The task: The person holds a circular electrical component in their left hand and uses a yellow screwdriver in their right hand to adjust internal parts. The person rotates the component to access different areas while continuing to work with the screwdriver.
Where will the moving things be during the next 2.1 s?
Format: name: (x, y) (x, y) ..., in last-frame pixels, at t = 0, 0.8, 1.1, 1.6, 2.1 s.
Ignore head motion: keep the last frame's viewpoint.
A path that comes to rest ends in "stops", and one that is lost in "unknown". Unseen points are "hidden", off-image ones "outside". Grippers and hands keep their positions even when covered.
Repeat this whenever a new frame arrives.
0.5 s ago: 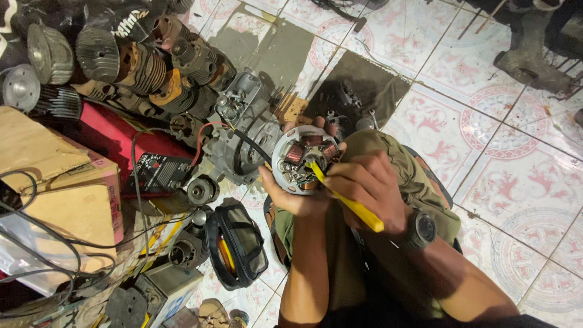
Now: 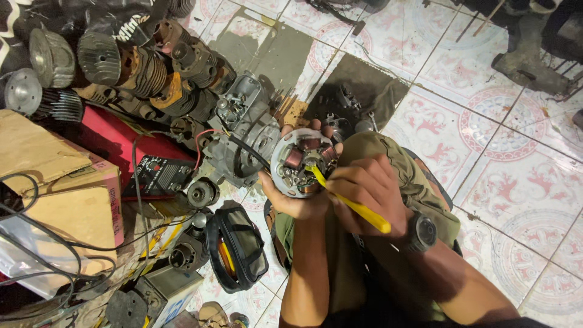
yellow screwdriver-like tool: (352, 204) (351, 214) (346, 209) (351, 213) (357, 217)

